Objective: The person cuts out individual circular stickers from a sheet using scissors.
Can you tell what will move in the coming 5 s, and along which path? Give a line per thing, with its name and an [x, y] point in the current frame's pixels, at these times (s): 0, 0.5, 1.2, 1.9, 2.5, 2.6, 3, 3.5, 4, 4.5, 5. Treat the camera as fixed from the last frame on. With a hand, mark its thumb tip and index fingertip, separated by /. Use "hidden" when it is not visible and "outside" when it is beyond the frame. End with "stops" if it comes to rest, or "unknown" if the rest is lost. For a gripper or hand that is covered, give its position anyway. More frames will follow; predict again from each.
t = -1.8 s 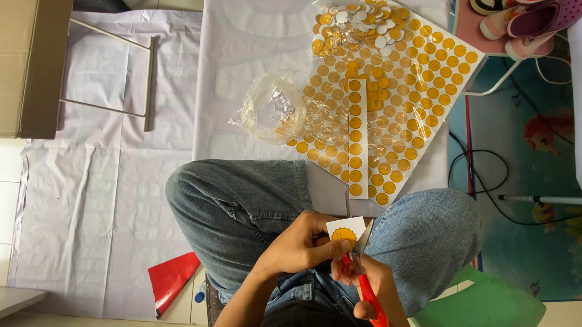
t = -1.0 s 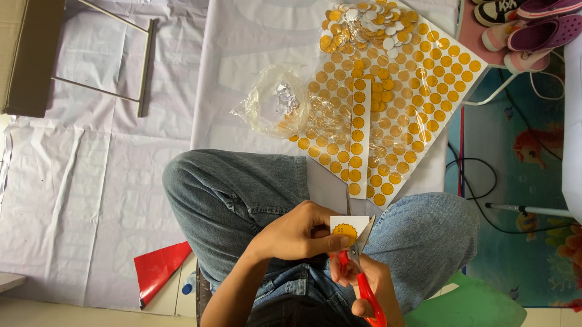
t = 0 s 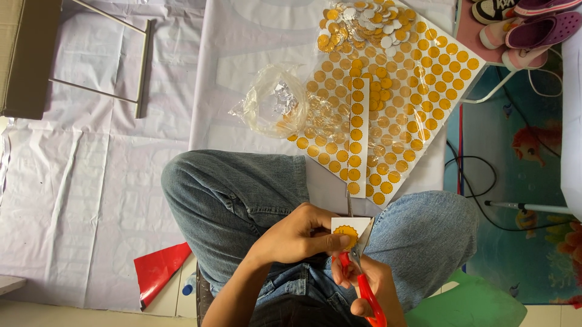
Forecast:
red-handled scissors: [356, 263] [360, 264] [363, 268] [365, 268] [365, 263] [366, 263] [367, 262] [366, 261] [364, 260] [356, 253] [354, 249]
left hand: [353, 242]/[338, 259] [359, 243]/[350, 264] [361, 249]/[354, 265] [363, 248]/[358, 268] [363, 244]/[357, 263] [364, 244]/[357, 264] [366, 245]/[358, 265] [364, 243]/[356, 263] [365, 242]/[358, 262] [347, 221]/[336, 245] [338, 217]/[330, 235]
right hand: [355, 305]/[332, 262] [356, 304]/[336, 261] [364, 313]/[343, 271] [363, 309]/[350, 276] [363, 300]/[348, 271] [364, 302]/[352, 275] [364, 303]/[352, 271] [362, 297]/[354, 269] [358, 298]/[353, 268] [351, 287]/[339, 264] [349, 281]/[337, 263]

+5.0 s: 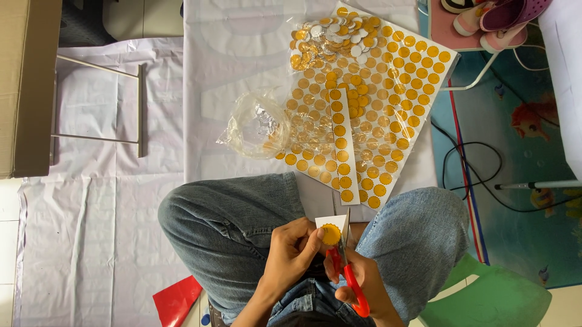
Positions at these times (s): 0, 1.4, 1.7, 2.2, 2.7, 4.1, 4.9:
red-handled scissors: [344, 258] [349, 263] [352, 263] [354, 268] stops
small white paper piece with one yellow sticker: [331, 231] [337, 237] [340, 237] [341, 239] [341, 241] [335, 244] [335, 243]
left hand: [322, 229]/[318, 248] [343, 249]/[341, 234] [345, 255]/[324, 235] [344, 252]/[339, 232] [344, 255]/[339, 235] [337, 256]/[336, 233] [337, 256]/[332, 231]
right hand: [338, 292]/[331, 274] [341, 299]/[334, 272] [343, 300]/[333, 272] [349, 305]/[338, 273] [350, 309]/[339, 267] [354, 313]/[344, 281] [353, 311]/[337, 276]

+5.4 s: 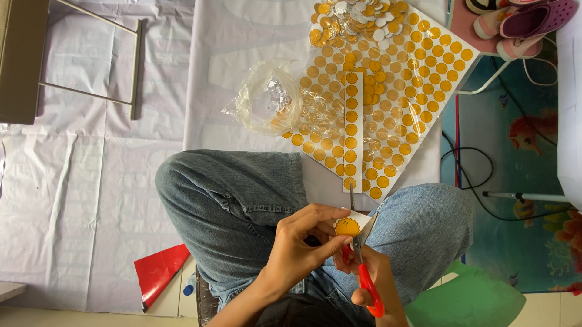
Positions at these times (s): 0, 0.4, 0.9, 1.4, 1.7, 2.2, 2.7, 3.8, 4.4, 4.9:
left hand: [350, 239]/[349, 214] [351, 241]/[349, 218] [352, 243]/[350, 217] [353, 241]/[350, 214] [352, 240]/[349, 213] [354, 240]/[349, 216] [344, 231]/[347, 219] [341, 240]/[340, 232] stops

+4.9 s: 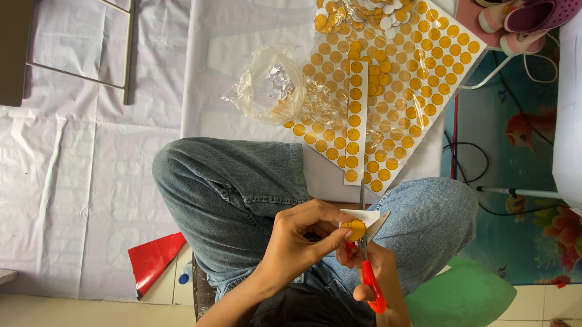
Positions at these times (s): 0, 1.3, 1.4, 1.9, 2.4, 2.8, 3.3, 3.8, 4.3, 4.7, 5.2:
red-handled scissors: [364, 253] [366, 252] [365, 251] [348, 244] [341, 243] [336, 242] [332, 240] [357, 242] [355, 243] [356, 246] [359, 253]
small white paper piece with one yellow sticker: [357, 225] [362, 225] [362, 224] [343, 217] [333, 217] [327, 216] [324, 215] [360, 213] [352, 216] [352, 220] [348, 227]
left hand: [350, 232]/[349, 222] [356, 233]/[351, 227] [355, 232]/[351, 224] [349, 224]/[340, 211] [340, 225]/[330, 209] [333, 224]/[324, 207] [330, 223]/[321, 208] [352, 228]/[339, 222] [354, 219]/[320, 233] [357, 224]/[321, 235] [357, 231]/[345, 245]
right hand: [360, 292]/[346, 260] [356, 286]/[349, 262] [356, 286]/[349, 259] [333, 279]/[333, 225] [329, 282]/[323, 226] [325, 282]/[314, 234] [320, 278]/[316, 227] [349, 277]/[334, 248] [355, 283]/[336, 250] [356, 285]/[333, 246] [364, 297]/[339, 262]

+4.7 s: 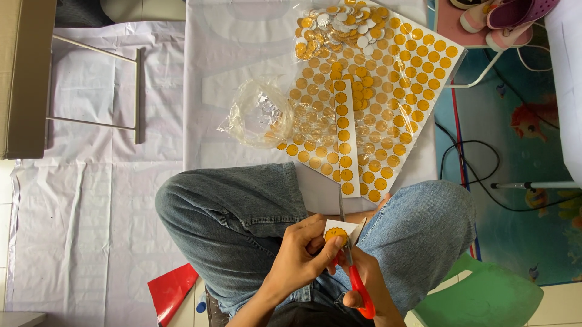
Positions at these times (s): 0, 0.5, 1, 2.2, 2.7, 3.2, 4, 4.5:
red-handled scissors: [349, 258] [348, 265] [346, 270] [344, 271] [346, 270] stops
small white paper piece with one yellow sticker: [337, 233] [333, 240] [331, 244] [327, 245] [328, 244] [329, 244] stops
left hand: [342, 237]/[309, 251] [339, 244]/[332, 259] [338, 248]/[335, 258] [335, 252]/[334, 263] [336, 251]/[333, 262] [335, 250]/[333, 260] [337, 252]/[335, 264] [338, 251]/[336, 266]
right hand: [349, 297]/[330, 260] [351, 308]/[334, 276] [345, 311]/[332, 282] [348, 311]/[334, 285] [347, 311]/[333, 280] [344, 309]/[336, 283] [343, 309]/[337, 280] [339, 309]/[338, 282]

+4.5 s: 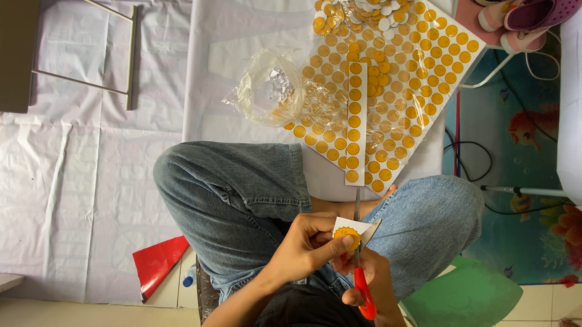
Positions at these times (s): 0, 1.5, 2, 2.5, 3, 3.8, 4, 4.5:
red-handled scissors: [356, 257] [355, 246] [349, 244] [341, 243] [345, 240] [353, 245] stops
small white paper piece with one yellow sticker: [347, 234] [351, 221] [342, 220] [336, 220] [339, 215] [349, 216] [350, 218] [346, 220]
left hand: [354, 239]/[349, 253] [339, 221]/[340, 242] [353, 227]/[343, 236] [345, 226]/[336, 236] [349, 223]/[339, 231] [351, 221]/[344, 241] [356, 224]/[350, 244] [351, 227]/[344, 248]
right hand: [347, 296]/[342, 269] [347, 283]/[335, 256] [332, 277]/[329, 231] [327, 276]/[324, 230] [330, 273]/[326, 234] [350, 283]/[332, 250] [350, 283]/[337, 253] [354, 286]/[335, 253]

